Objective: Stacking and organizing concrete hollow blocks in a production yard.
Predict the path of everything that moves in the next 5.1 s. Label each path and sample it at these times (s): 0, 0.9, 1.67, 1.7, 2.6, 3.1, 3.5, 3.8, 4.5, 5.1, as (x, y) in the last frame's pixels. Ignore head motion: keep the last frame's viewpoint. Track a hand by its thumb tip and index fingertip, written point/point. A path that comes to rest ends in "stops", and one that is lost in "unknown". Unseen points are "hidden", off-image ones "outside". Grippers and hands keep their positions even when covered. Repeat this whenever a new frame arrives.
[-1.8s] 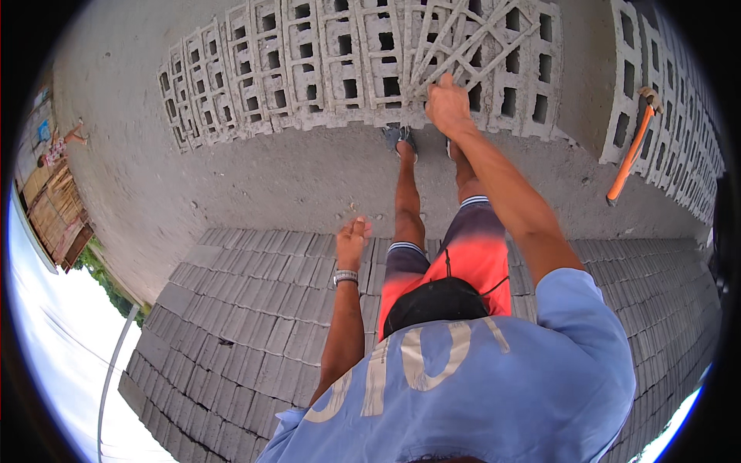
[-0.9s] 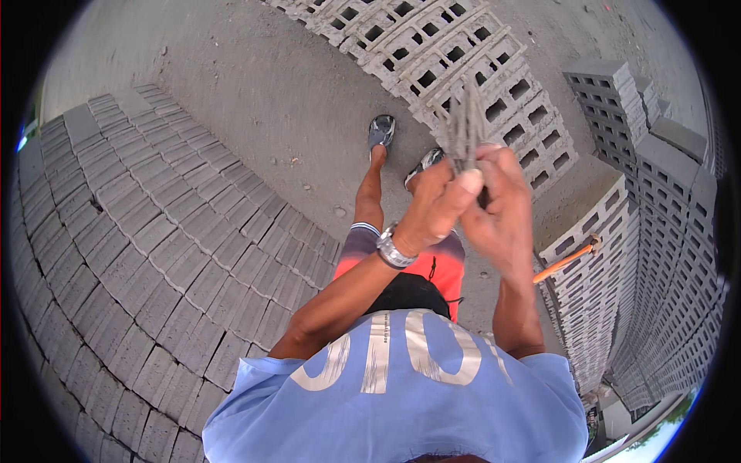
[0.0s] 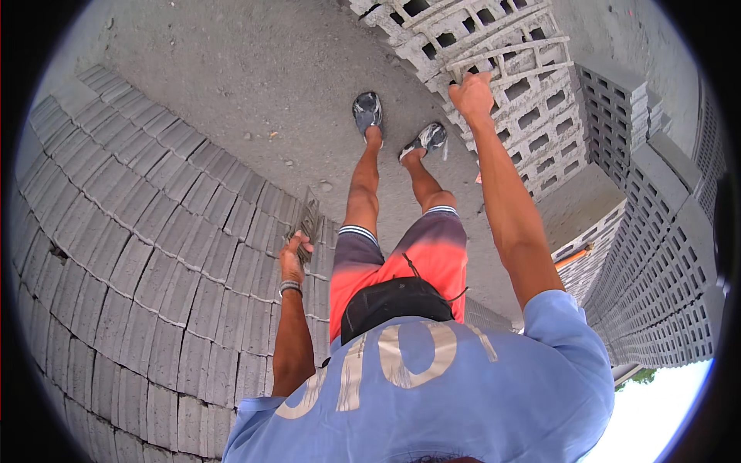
bundle of gray ladder-shaped block pallets: (306, 222) (300, 186) (296, 165) (300, 163) (277, 214) (463, 267) (367, 221) (416, 258) (413, 259) (449, 302)
bundle of gray ladder-shaped block pallets: (509, 52) (468, 1) (601, 161) (591, 190) (442, 371) (465, 293) (450, 354) (457, 336) (447, 350) (445, 305)
left hand: (297, 232)/(306, 237) (298, 210)/(308, 216) (301, 185)/(298, 193) (303, 183)/(299, 191) (295, 166)/(294, 160) (461, 261)/(458, 255) (385, 193)/(380, 182) (424, 245)/(421, 238) (429, 240)/(424, 229) (446, 303)/(443, 292)
right hand: (454, 86)/(464, 79) (399, 18)/(418, 16) (608, 222)/(603, 205) (600, 252)/(597, 234) (441, 364)/(442, 362) (450, 308)/(448, 305) (449, 348)/(447, 345) (453, 313)/(448, 313) (448, 340)/(445, 337) (437, 316)/(431, 312)

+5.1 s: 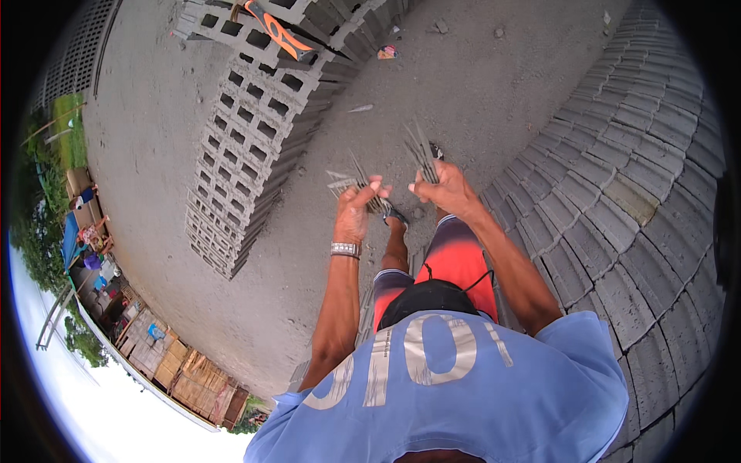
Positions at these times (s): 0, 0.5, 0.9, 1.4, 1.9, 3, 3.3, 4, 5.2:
bundle of gray ladder-shaped block pallets: (359, 185) (425, 153) (433, 156) (409, 189) (291, 162) (259, 117) (284, 144) stops
left hand: (374, 181)/(379, 175) (412, 179)/(410, 194) (449, 180)/(430, 198) (415, 228)/(401, 226) (243, 174)/(263, 163) (236, 97)/(226, 89) (227, 160)/(226, 157) (240, 258)/(242, 257) (233, 284)/(229, 279)
right hand: (413, 187)/(424, 186) (410, 188)/(419, 171) (464, 157)/(465, 148) (394, 164)/(392, 168) (332, 154)/(328, 160) (272, 157)/(281, 147) (289, 180)/(296, 170) (348, 254)/(356, 252) (296, 283)/(302, 282)

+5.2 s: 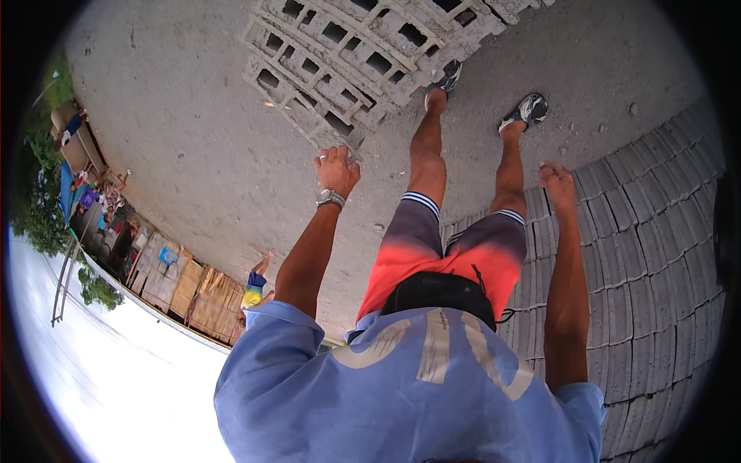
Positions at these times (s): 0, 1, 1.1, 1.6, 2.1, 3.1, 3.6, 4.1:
bundle of gray ladder-shaped block pallets: (303, 106) (314, 63) (313, 60) (295, 41) (346, 69) (711, 301) (717, 208) hidden
bundle of gray ladder-shaped block pallets: (388, 35) outside outside outside (592, 125) (686, 220) hidden hidden
left hand: (353, 163)/(344, 153) (389, 89)/(372, 78) (394, 89)/(379, 76) (366, 89)/(349, 79) (356, 259)/(348, 169) unknown
right hand: (544, 164)/(542, 165) (447, 54)/(439, 43) (450, 45)/(440, 34) (472, 20)/(466, 11) (630, 218)/(638, 219) (703, 320)/(704, 284) (710, 222)/(704, 212) unknown

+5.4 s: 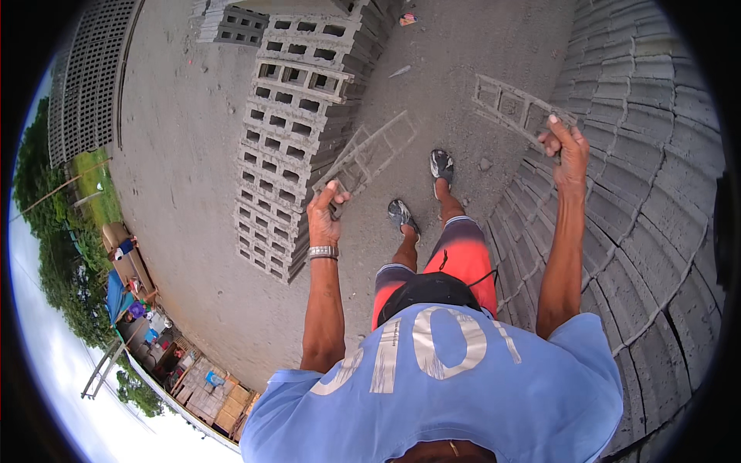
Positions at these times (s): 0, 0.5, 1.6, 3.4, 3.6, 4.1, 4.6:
bundle of gray ladder-shaped block pallets: (301, 76) (301, 76) (301, 76) (301, 85) (306, 86) (413, 52) outside
bundle of gray ladder-shaped block pallets: (368, 156) (347, 181) (407, 132) hidden hidden hidden hidden
left hand: (333, 184)/(336, 183) (369, 166)/(369, 171) (395, 140)/(410, 144) (271, 78)/(272, 75) (266, 81)/(266, 81) (353, 66)/(351, 72) outside
right hand: (552, 118)/(553, 122) (465, 133)/(477, 140) (448, 129)/(451, 123) (375, 77)/(367, 92) (373, 73)/(368, 90) (510, 26)/(490, 50) unknown

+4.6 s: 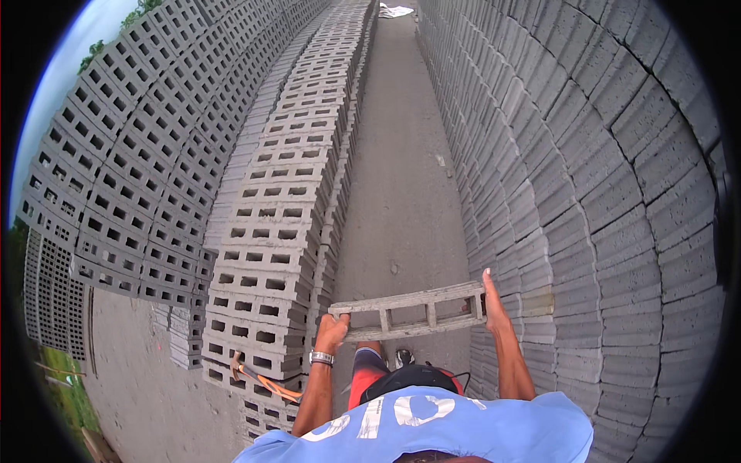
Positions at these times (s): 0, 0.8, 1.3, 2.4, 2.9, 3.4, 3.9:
bundle of gray ladder-shaped block pallets: (408, 313) (418, 81) (401, 28) outside outside outside outside
left hand: (346, 316)/(343, 327) (379, 92)/(373, 100) (373, 37)/(369, 43) outside outside outside outside
right hand: (487, 272)/(466, 284) (473, 74)/(459, 86) (438, 24)/(428, 33) outside outside outside outside

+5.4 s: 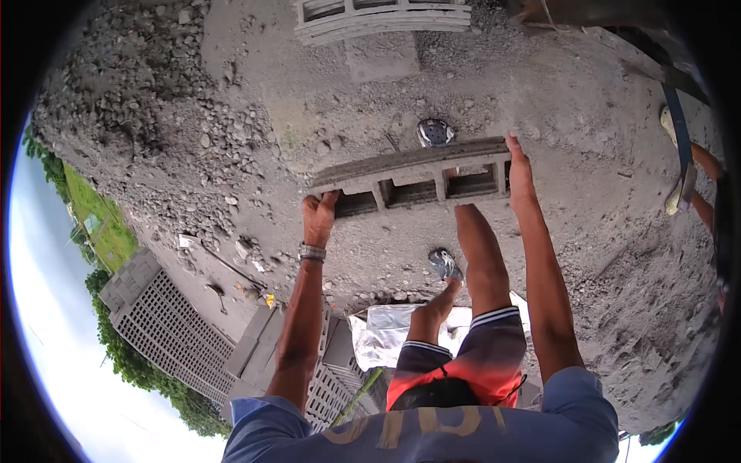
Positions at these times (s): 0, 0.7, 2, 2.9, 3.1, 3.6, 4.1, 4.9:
bundle of gray ladder-shaped block pallets: (411, 182) (403, 64) (386, 56) stops
left hand: (340, 188)/(340, 203) (336, 61)/(331, 72) (344, 41)/(343, 24) (348, 35)/(346, 18) (351, 38)/(346, 21) (347, 32)/(343, 16) (348, 45)/(340, 27) (327, 27)/(320, 34)
right hand: (517, 133)/(499, 142) (496, 45)/(485, 46) (439, 33)/(440, 13) (439, 24)/(437, 8) (439, 28)/(439, 12) (439, 24)/(435, 4) (442, 35)/(440, 26) (454, 16)/(485, 23)

